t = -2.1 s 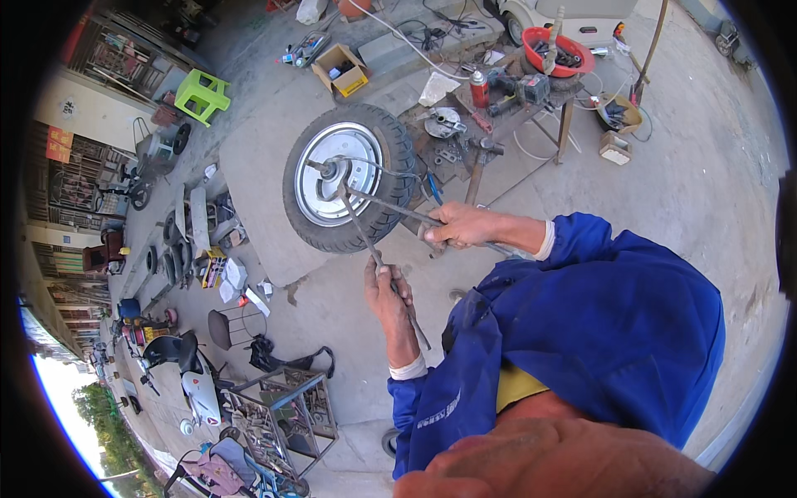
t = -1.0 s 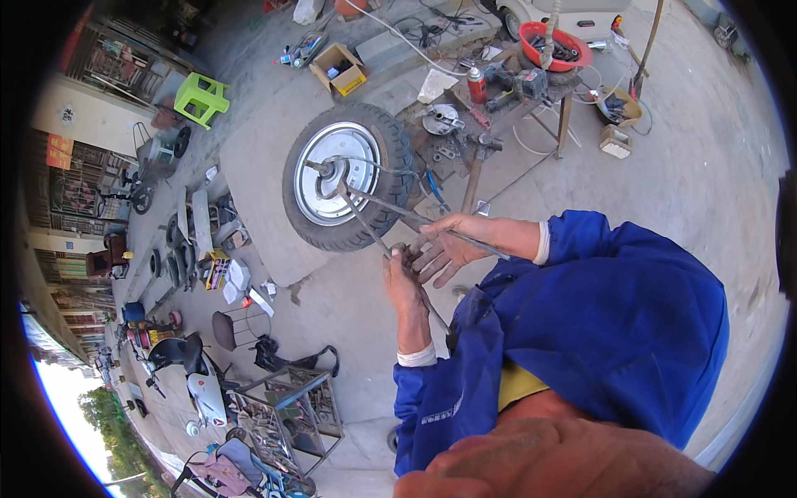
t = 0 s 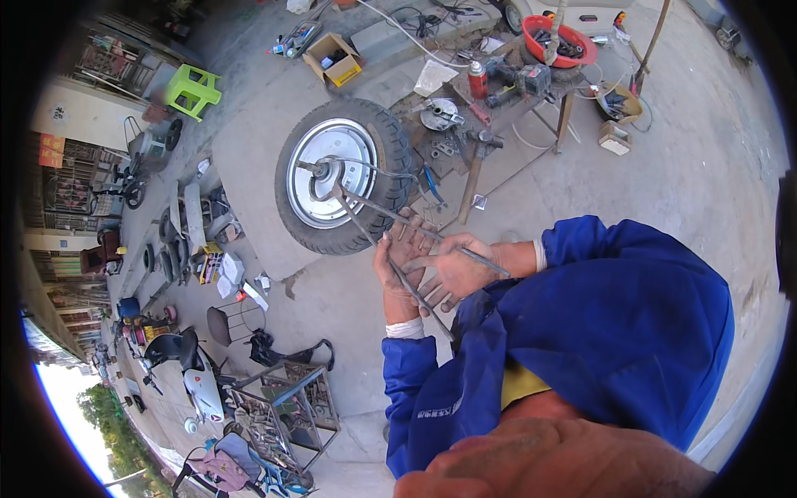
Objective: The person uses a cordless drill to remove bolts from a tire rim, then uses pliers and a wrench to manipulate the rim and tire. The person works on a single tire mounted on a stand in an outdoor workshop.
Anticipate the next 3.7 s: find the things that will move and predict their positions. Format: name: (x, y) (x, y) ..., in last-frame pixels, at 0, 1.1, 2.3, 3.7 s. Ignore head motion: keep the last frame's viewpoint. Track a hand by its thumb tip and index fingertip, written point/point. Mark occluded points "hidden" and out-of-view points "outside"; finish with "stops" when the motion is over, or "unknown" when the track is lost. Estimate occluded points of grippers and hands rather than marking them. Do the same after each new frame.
left hand: (382, 236)/(406, 211) (384, 238)/(407, 219) (330, 236)/(342, 234) (327, 230)/(336, 234)
right hand: (449, 245)/(411, 274) (440, 251)/(407, 300) (452, 249)/(419, 287) (439, 264)/(410, 262)

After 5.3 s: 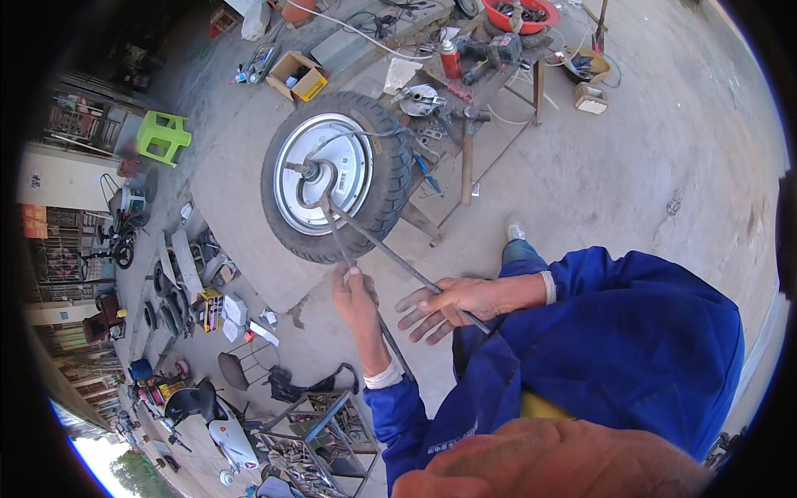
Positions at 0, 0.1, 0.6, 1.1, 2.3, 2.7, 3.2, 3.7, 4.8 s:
long iron tongs with round jaws: (361, 247) (359, 245) (370, 242) (365, 239) (360, 245) (361, 242) (367, 239) (404, 221) (433, 220)
left hand: (353, 268)/(352, 261) (355, 268)/(354, 261) (360, 262)/(364, 258) (355, 263)/(369, 261) (324, 261)/(335, 261) (320, 238)/(326, 235) (314, 240)/(322, 239) (349, 236)/(350, 238) (327, 175)/(307, 159)
right hand: (418, 305)/(397, 309) (418, 299)/(397, 308) (426, 273)/(388, 319) (422, 268)/(380, 319) (421, 287)/(372, 308) (427, 289)/(379, 309) (437, 279)/(390, 305) (464, 258)/(441, 255) (490, 276)/(482, 275)

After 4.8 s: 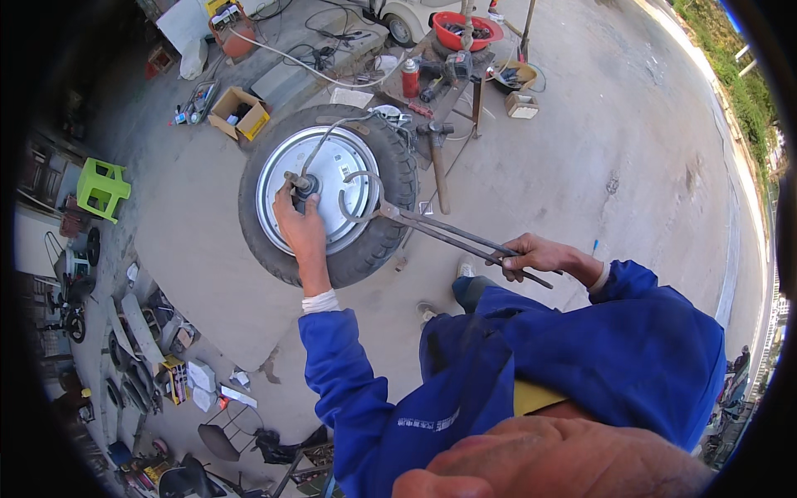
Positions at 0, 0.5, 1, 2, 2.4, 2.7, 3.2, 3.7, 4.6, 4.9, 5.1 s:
long iron tongs with round jaws: (430, 227) (401, 242) (465, 190) (469, 206) (490, 238) (506, 236) (473, 226) (419, 192) stops
left hand: (313, 197)/(289, 181) (305, 197)/(283, 187) (285, 197)/(269, 198) (279, 198)/(258, 205) (278, 199)/(256, 206) (272, 201)/(254, 211) (273, 205)/(256, 212) (278, 202)/(254, 213) (297, 197)/(279, 199) (302, 180)/(280, 180) (302, 185)/(283, 180)
right hand: (502, 264)/(490, 267) (494, 256)/(494, 257) (533, 225)/(530, 225) (533, 224)/(532, 222) (545, 246)/(546, 246) (536, 250)/(536, 253) (489, 236)/(487, 237) (478, 231)/(482, 229) (518, 263)/(517, 262) (517, 281)/(521, 287) (518, 311)/(519, 313)

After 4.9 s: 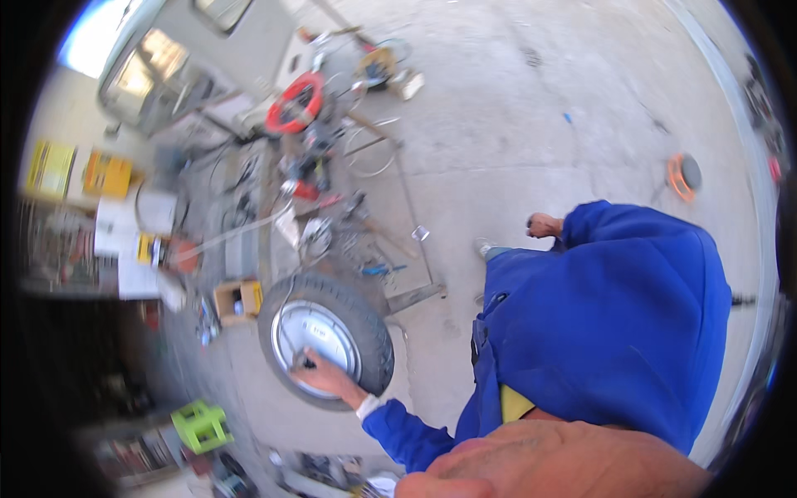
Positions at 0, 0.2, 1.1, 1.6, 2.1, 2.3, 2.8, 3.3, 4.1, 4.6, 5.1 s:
shiny curved tire lever: hidden (657, 217) (657, 217) (657, 217) (657, 217) (657, 217) (657, 217) (657, 217) (652, 214) (658, 222) (692, 226)
thin straight tire lever: hidden (654, 187) (654, 187) (654, 187) (654, 187) (654, 187) (654, 187) (654, 187) (651, 184) (628, 189) (646, 238)
left hand: (306, 350)/(296, 359) (309, 355)/(296, 360) (518, 310)/(514, 310) (534, 265)/(532, 266) (600, 166)/(595, 164) (633, 145)/(628, 144) (659, 179)/(656, 178) (642, 194)/(638, 191) (637, 190)/(634, 188) (616, 199)/(616, 200) (634, 258)/(634, 269)
right hand: (525, 233)/(533, 233) (548, 252)/(551, 251) (633, 328)/(632, 332) (657, 284)/(656, 284) (672, 310)/(668, 313) (666, 312)/(662, 315) (683, 265)/(679, 270) (652, 237)/(650, 241) (648, 237)/(649, 237) (653, 243)/(653, 246) (693, 240)/(692, 251)

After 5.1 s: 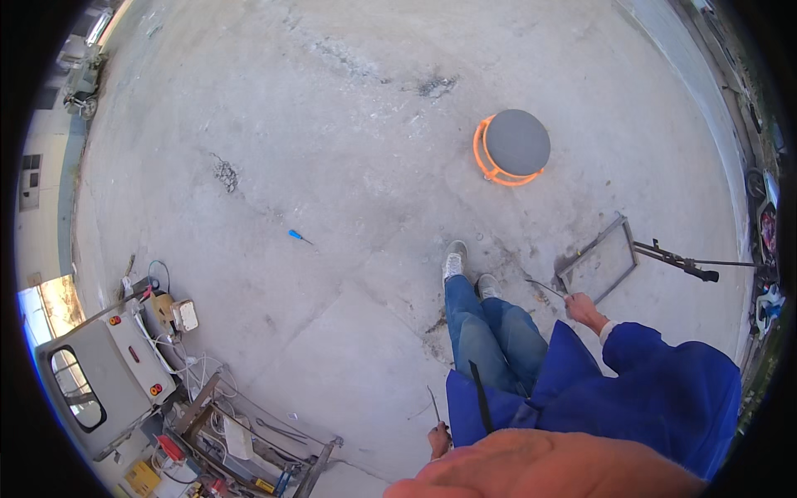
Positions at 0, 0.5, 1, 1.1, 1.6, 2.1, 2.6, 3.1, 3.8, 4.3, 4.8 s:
shiny curved tire lever: (549, 289) (440, 286) (271, 460) (275, 468) (239, 464) (223, 472) (238, 462) (222, 477) outside stops
thin straight tire lever: (436, 408) (425, 454) (416, 488) (398, 494) outside outside (233, 481) (229, 488) outside stops
left hand: (440, 418)/(447, 425) (428, 422)/(437, 425) (433, 477)/(443, 472) (418, 482)/(427, 476) outside (270, 494)/(272, 490) (240, 474)/(245, 471) (239, 472)/(240, 474) outside outside outside
right hand: (563, 296)/(569, 305) (462, 326)/(467, 322) (301, 464)/(312, 457) (296, 469)/(304, 460) (245, 462)/(249, 453) (227, 474)/(231, 466) (247, 476)/(256, 473) (222, 486)/(222, 481) outside outside outside

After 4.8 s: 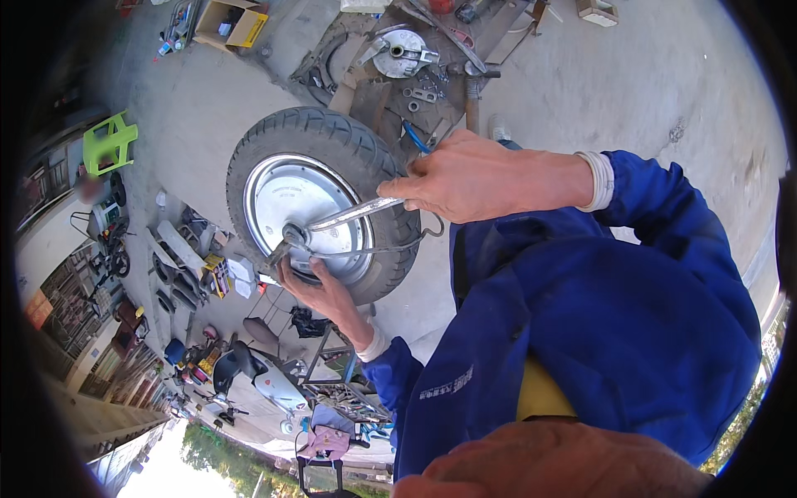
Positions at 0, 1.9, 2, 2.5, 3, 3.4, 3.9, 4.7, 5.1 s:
shiny curved tire lever: (367, 208) (365, 211) (365, 212) (360, 210) (362, 237) (370, 227) (366, 225) (376, 214) (376, 221)
left hand: (310, 258)/(283, 258) (312, 261)/(278, 256) (312, 261)/(279, 255) (301, 255)/(273, 246) (306, 253)/(274, 240) (299, 248)/(268, 228) (302, 239)/(273, 223) (303, 235)/(273, 222) (299, 232)/(271, 218)
right hand: (421, 207)/(403, 191) (436, 204)/(383, 205) (433, 207)/(383, 205) (419, 209)/(380, 201) (424, 230)/(381, 230) (436, 223)/(392, 218) (426, 226)/(394, 216) (435, 221)/(406, 209) (431, 230)/(403, 217)

